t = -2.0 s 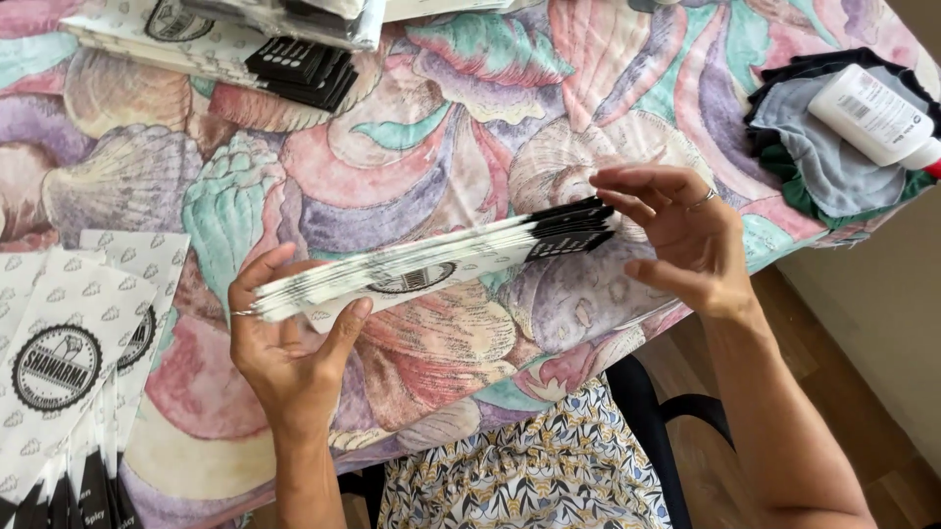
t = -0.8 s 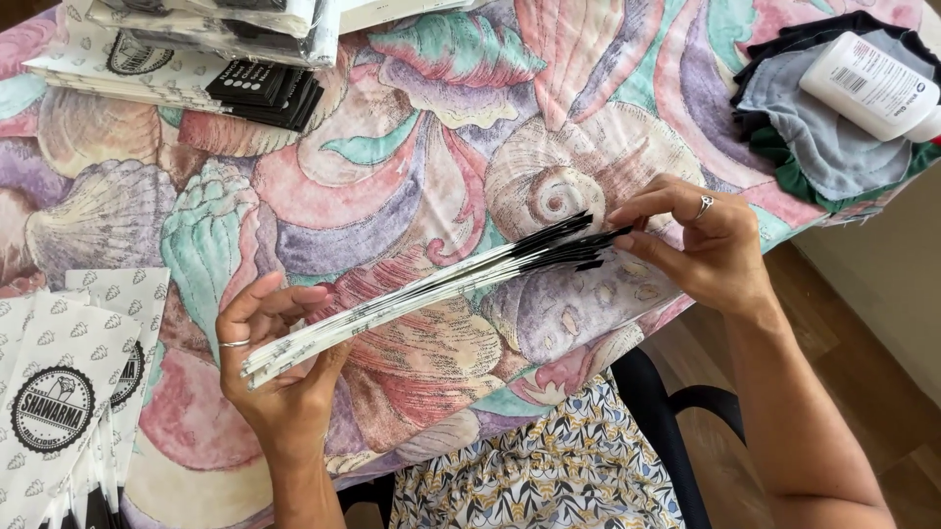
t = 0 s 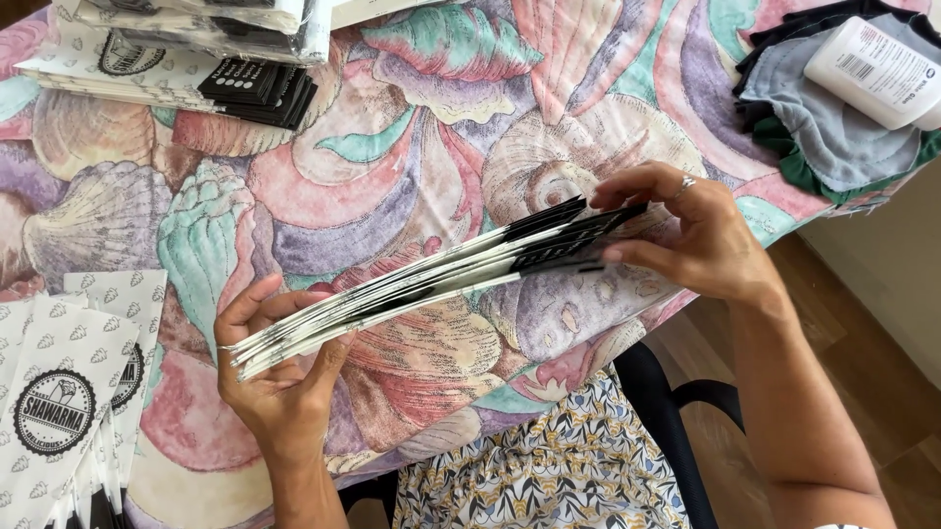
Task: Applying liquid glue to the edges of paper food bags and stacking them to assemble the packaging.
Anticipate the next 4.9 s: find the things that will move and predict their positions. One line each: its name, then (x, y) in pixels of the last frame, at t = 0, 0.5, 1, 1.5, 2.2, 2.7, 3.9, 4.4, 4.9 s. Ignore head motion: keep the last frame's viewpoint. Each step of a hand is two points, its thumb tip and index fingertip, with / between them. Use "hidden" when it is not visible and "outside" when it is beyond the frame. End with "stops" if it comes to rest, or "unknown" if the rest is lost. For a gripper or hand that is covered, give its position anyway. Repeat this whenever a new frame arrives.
right hand: (603, 259)/(601, 195) (595, 244)/(612, 203) (614, 211)/(622, 198) (605, 215)/(602, 210) (594, 230)/(594, 221) (590, 208)/(594, 204) (604, 185)/(607, 181) (584, 206)/(586, 189) (598, 262)/(575, 166)

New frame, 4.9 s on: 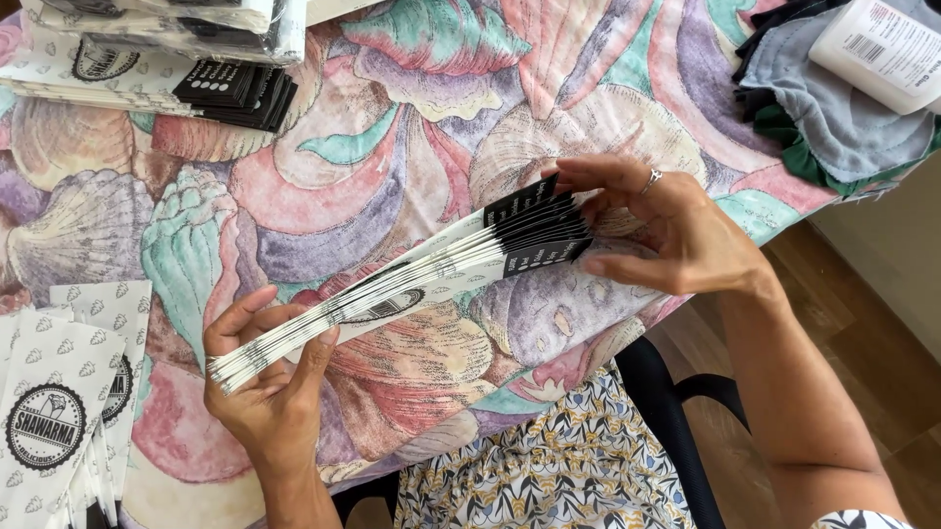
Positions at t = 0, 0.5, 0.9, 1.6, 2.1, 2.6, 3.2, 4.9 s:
stack of folded paper bags: (401, 288) (404, 287) (406, 289) (411, 297) outside outside outside (473, 485)
left hand: (331, 329)/(269, 295) (340, 331)/(272, 294) (327, 327)/(276, 303) (331, 334)/(280, 304) outside/(564, 451) outside outside outside/(245, 524)
right hand: (588, 266)/(562, 166) (568, 242)/(553, 206) (580, 258)/(555, 216) (574, 249)/(578, 243) outside/(776, 427) outside outside (805, 263)/(758, 254)

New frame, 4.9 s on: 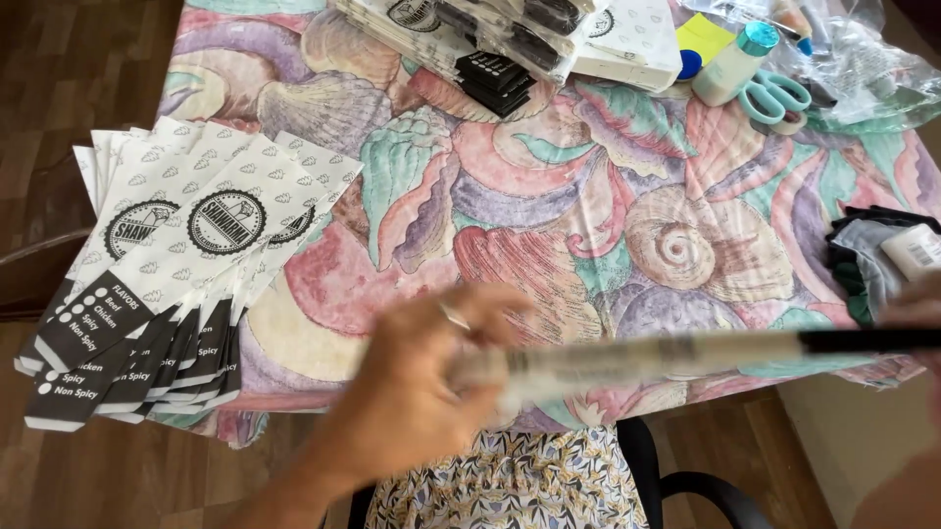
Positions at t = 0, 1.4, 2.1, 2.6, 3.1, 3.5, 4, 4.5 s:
stack of folded paper bags: (684, 360) (403, 4) (423, 36) (433, 36) (424, 38) stops
shawarma paper bag: (191, 253) (191, 253) (191, 253) (191, 253) (191, 253) (247, 244) (510, 234) (609, 225)
shawarma paper bag: hidden hidden hidden hidden hidden hidden (437, 260) (443, 233)
right hand: (899, 341)/(867, 326) (488, 55)/(491, 50) (474, 108)/(493, 75) (484, 96)/(510, 79) (454, 83)/(481, 59) (514, 168)/(509, 141) (496, 329)/(488, 284) (647, 349)/(647, 328)

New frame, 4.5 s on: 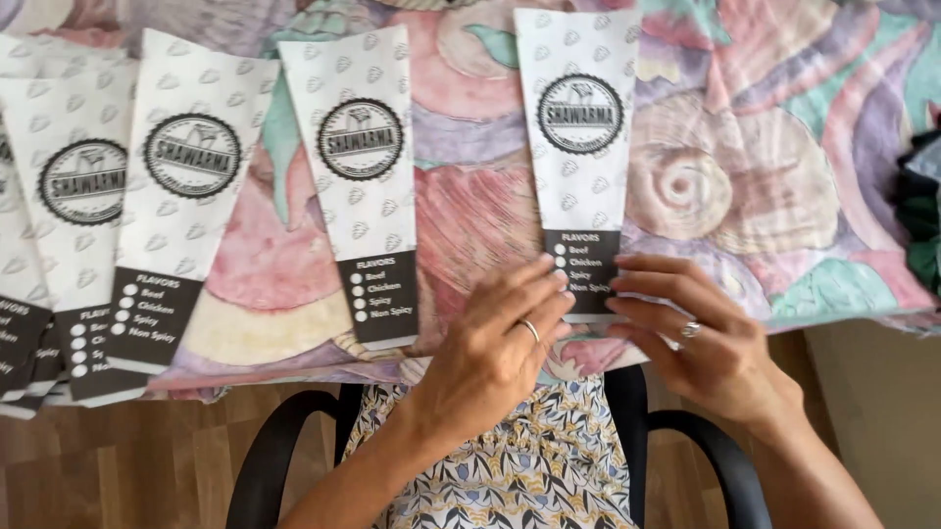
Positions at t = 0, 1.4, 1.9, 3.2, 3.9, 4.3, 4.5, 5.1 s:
shawarma paper bag: (578, 159) (592, 164) (748, 135) (844, 135) stops
shawarma paper bag: (360, 184) (360, 184) (364, 172) (548, 166) (553, 162) (728, 134) (751, 137) (767, 136)
left hand: (556, 314)/(564, 289) (580, 319)/(590, 299) (381, 320)/(417, 282) (567, 325)/(560, 311) (563, 314)/(594, 266) (737, 288)/(768, 248) (756, 285)/(794, 245) (305, 243)/(303, 186)
right hand: (611, 331)/(612, 306) (630, 309)/(613, 294) (750, 285)/(734, 256) (592, 318)/(599, 319) (671, 298)/(656, 283) (853, 272)/(868, 255) (853, 271)/(867, 257) unknown

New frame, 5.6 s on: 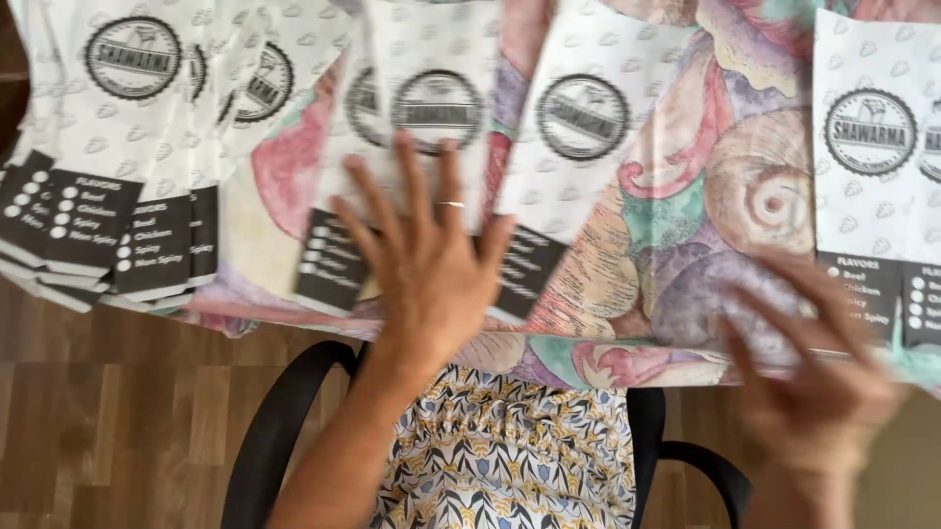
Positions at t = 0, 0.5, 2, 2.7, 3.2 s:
shawarma paper bag: (568, 154) (647, 159) (717, 154) (862, 168) (832, 169)
shawarma paper bag: (437, 151) (510, 154) (510, 154) (510, 154) (527, 158)
shawarma paper bag: (350, 169) (434, 160) stops
left hand: (519, 218)/(445, 137) (623, 300)/(613, 248) (652, 319)/(676, 276) (742, 315)/(782, 285) (539, 346)/(544, 313)
right hand: (712, 321)/(730, 292) (659, 328)/(656, 302) (816, 318)/(821, 303) (872, 324)/(888, 318) (619, 348)/(620, 331)

